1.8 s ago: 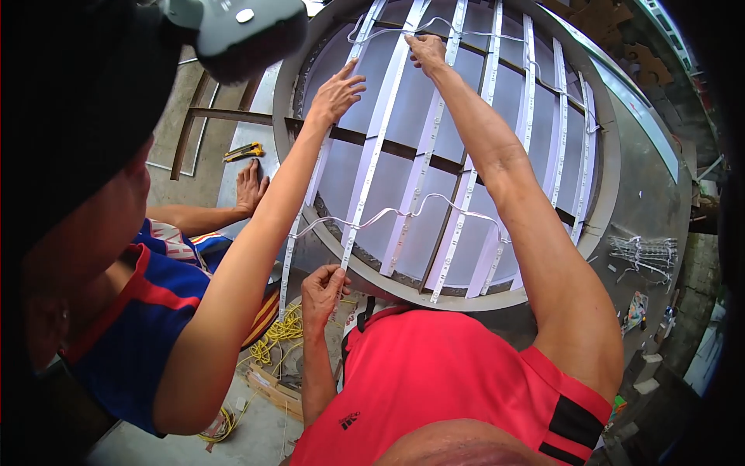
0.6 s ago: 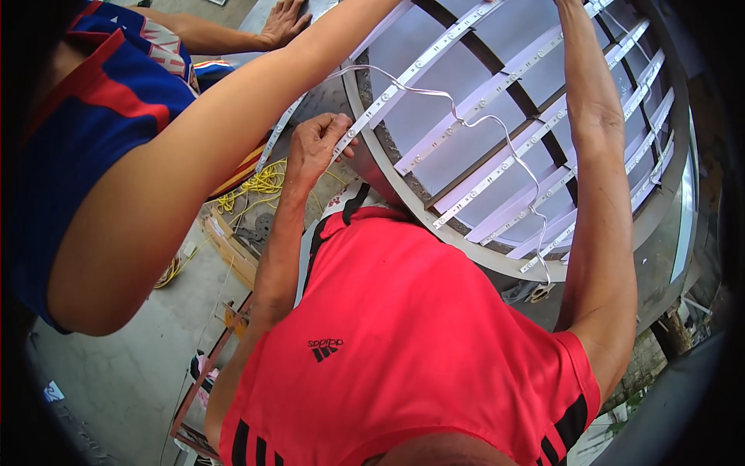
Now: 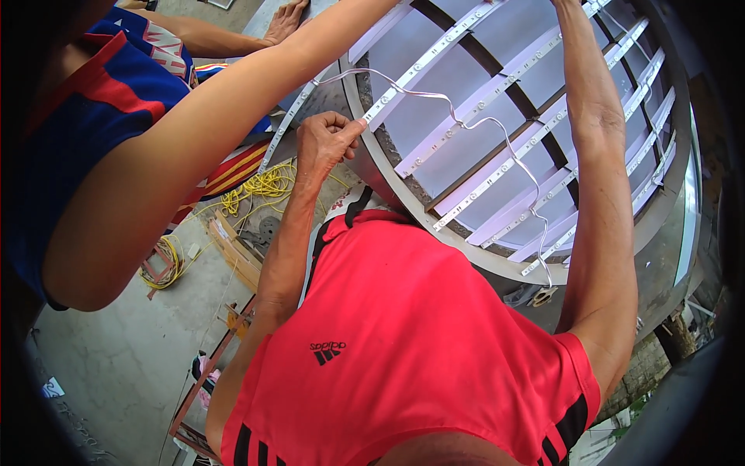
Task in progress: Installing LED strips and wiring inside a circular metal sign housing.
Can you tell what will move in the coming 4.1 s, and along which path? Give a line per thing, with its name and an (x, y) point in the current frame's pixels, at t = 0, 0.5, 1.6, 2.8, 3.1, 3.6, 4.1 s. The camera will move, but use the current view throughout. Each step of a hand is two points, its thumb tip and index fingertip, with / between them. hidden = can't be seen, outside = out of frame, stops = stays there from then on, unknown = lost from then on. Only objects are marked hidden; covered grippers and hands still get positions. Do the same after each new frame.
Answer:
cream-handled scissors: (542, 296) (542, 296) (602, 309) (412, 137) (412, 136) (412, 138) (467, 183)
long white LED strip: (440, 48) (434, 51) (461, 27) (468, 33) (467, 35) stops
left hand: (367, 120)/(357, 132) (367, 115)/(356, 126) (370, 110)/(364, 113) (367, 111)/(371, 113) (368, 112)/(371, 113) (369, 112)/(372, 116) (438, 187)/(445, 185)
right hand: outside (660, 126)/(656, 121) (580, 307)/(591, 299) (413, 157)/(417, 168) (413, 158)/(417, 167) (412, 165)/(417, 167) (449, 220)/(455, 201)

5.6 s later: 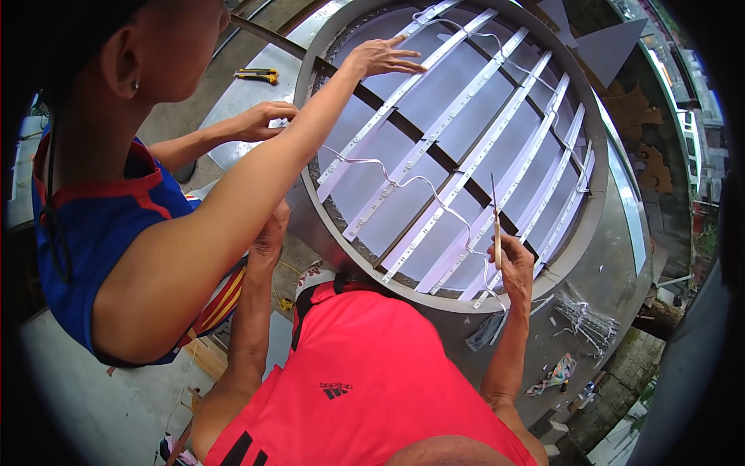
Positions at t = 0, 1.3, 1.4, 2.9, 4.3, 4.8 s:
cream-handled scissors: (497, 227) (381, 200) (373, 205) (345, 171) (336, 166) (334, 161)
white LED strip: (421, 20) hidden hidden hidden (293, 139) (327, 94)
left hand: (307, 117)/(315, 103) (378, 48)/(409, 46) (373, 45)/(403, 42) (264, 158)/(268, 118) (279, 141)/(271, 133) (278, 152)/(252, 110)
right hand: (489, 239)/(488, 230) (381, 221)/(380, 226) (374, 227)/(374, 232) (351, 180)/(347, 194) (341, 172)/(343, 184) (336, 166)/(339, 177)

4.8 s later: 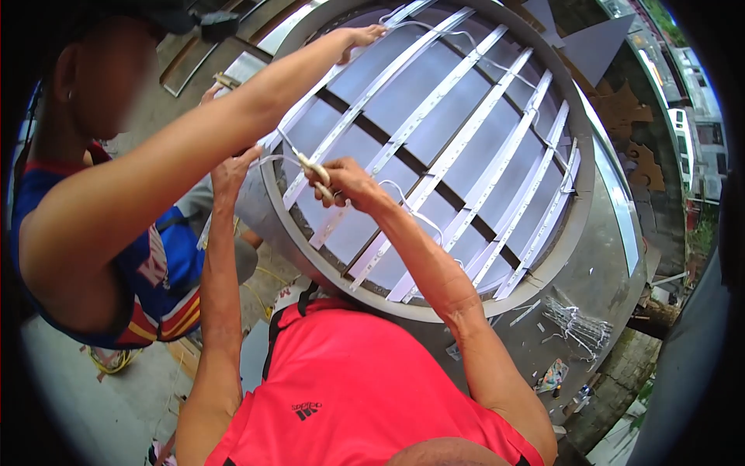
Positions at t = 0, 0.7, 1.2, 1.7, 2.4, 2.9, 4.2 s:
white LED strip: (305, 99) (304, 102) (296, 114) (281, 135) (293, 111) (294, 109) (288, 125)
left hand: (256, 156)/(233, 112) (264, 143)/(257, 131) (261, 149)/(255, 137) (260, 146)/(254, 135) (261, 149)/(254, 138) (259, 149)/(253, 138) (260, 148)/(249, 131)
right hand: (310, 172)/(313, 184) (317, 171)/(320, 183) (312, 171)/(316, 184) (310, 164)/(313, 175) (309, 158)/(314, 176) stops

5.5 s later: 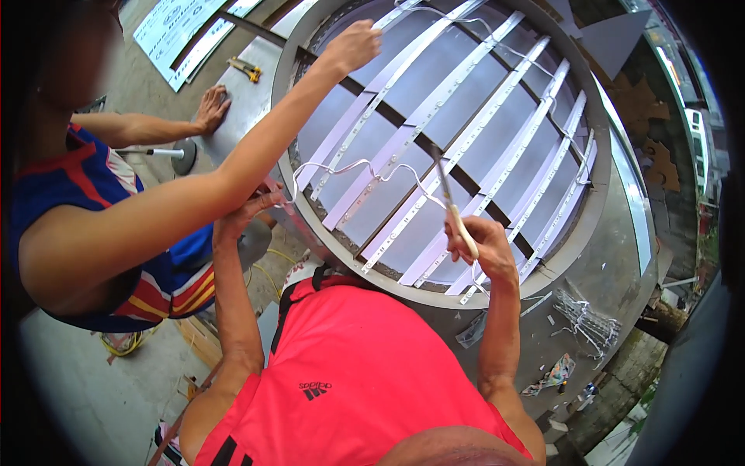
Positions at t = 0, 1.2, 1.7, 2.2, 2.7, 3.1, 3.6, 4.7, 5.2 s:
cream-handled scissors: (454, 216) (507, 311) (503, 321) stops
short LED strip piece: (281, 196) (284, 220) (268, 240) (251, 250) (241, 263) (250, 247) (240, 252) (267, 240) (288, 237)
wavy white wire: (402, 167) (413, 163) (416, 167) (404, 163) (400, 164) (409, 162) (407, 168) (420, 166) (439, 181)
left hand: (279, 200)/(276, 176) (294, 176)/(267, 155) (278, 157)/(254, 133) (278, 163)/(258, 132) (280, 164)/(262, 145) (286, 158)/(279, 141) (282, 160)/(277, 149) (310, 155)/(312, 139) (305, 141)/(309, 137)
right hand: (452, 239)/(447, 231) (502, 316)/(506, 318) (502, 327)/(511, 324) (491, 281)/(502, 273) (417, 240)/(419, 232) (403, 234)/(405, 228) (395, 230)/(396, 224) (502, 328)/(508, 323) (467, 332)/(477, 329)

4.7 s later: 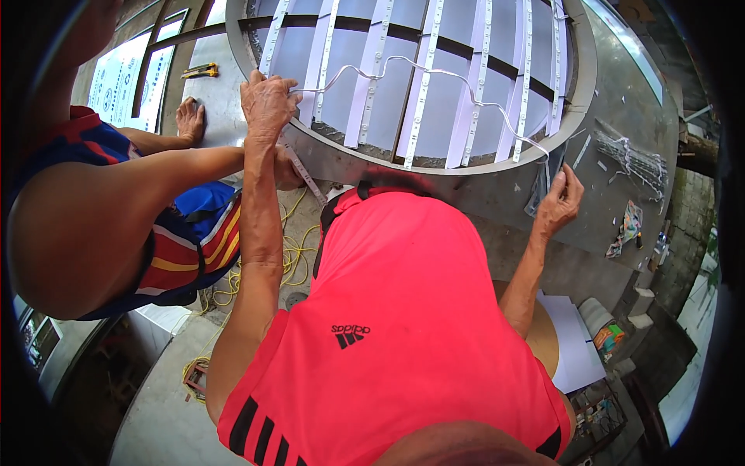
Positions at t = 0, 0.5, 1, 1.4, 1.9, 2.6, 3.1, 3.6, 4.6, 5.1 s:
short LED strip piece: (291, 157) (301, 153) (300, 154) (314, 159) (344, 142) stops
wavy white wire: (407, 61) (429, 70) (426, 68) (418, 68) (449, 80) (461, 88) (453, 78) stops
left hand: (300, 96)/(295, 83) (290, 88)/(291, 83) (295, 92)/(292, 83) (297, 88)/(296, 75) (371, 94)/(371, 84) (354, 102)/(355, 93) (424, 111)/(421, 101) (501, 149)/(499, 140) (500, 155)/(499, 149) (499, 156)/(498, 151)
right hand: (564, 174)/(566, 167) (531, 209)/(539, 202) (560, 201)/(564, 196) (536, 160)/(533, 155) (534, 157)/(531, 149) (550, 167)/(549, 163) (555, 173)/(552, 167) (545, 189)/(551, 184) (552, 184)/(559, 184) (551, 185)/(559, 184)

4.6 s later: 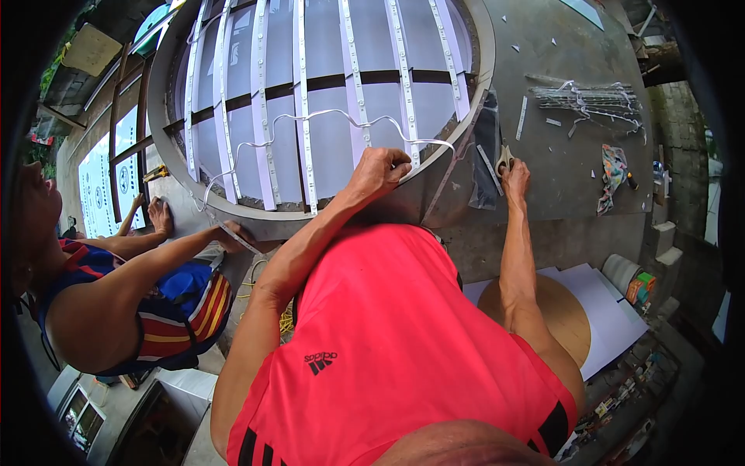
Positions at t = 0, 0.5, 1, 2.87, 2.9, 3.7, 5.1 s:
cream-handled scissors: (505, 157) (504, 158) (516, 157) (439, 176) (439, 176) (446, 179) (503, 150)
short LED strip piece: (227, 230) (227, 230) (227, 230) (227, 230) (227, 230) (227, 230) (183, 202)
wavy white wire: (332, 111) (332, 111) (334, 111) (338, 113) (337, 113) (338, 112) (288, 118)
left hand: (409, 167)/(409, 161) (409, 169)/(410, 163) (409, 153)/(408, 144) (436, 143)/(434, 139) (436, 143)/(434, 139) (435, 143)/(435, 140) (204, 201)/(189, 196)
right hand: (504, 167)/(512, 163) (504, 168)/(512, 163) (512, 168)/(517, 165) (437, 182)/(430, 198) (436, 182)/(430, 198) (435, 196)/(437, 199) (491, 163)/(495, 155)

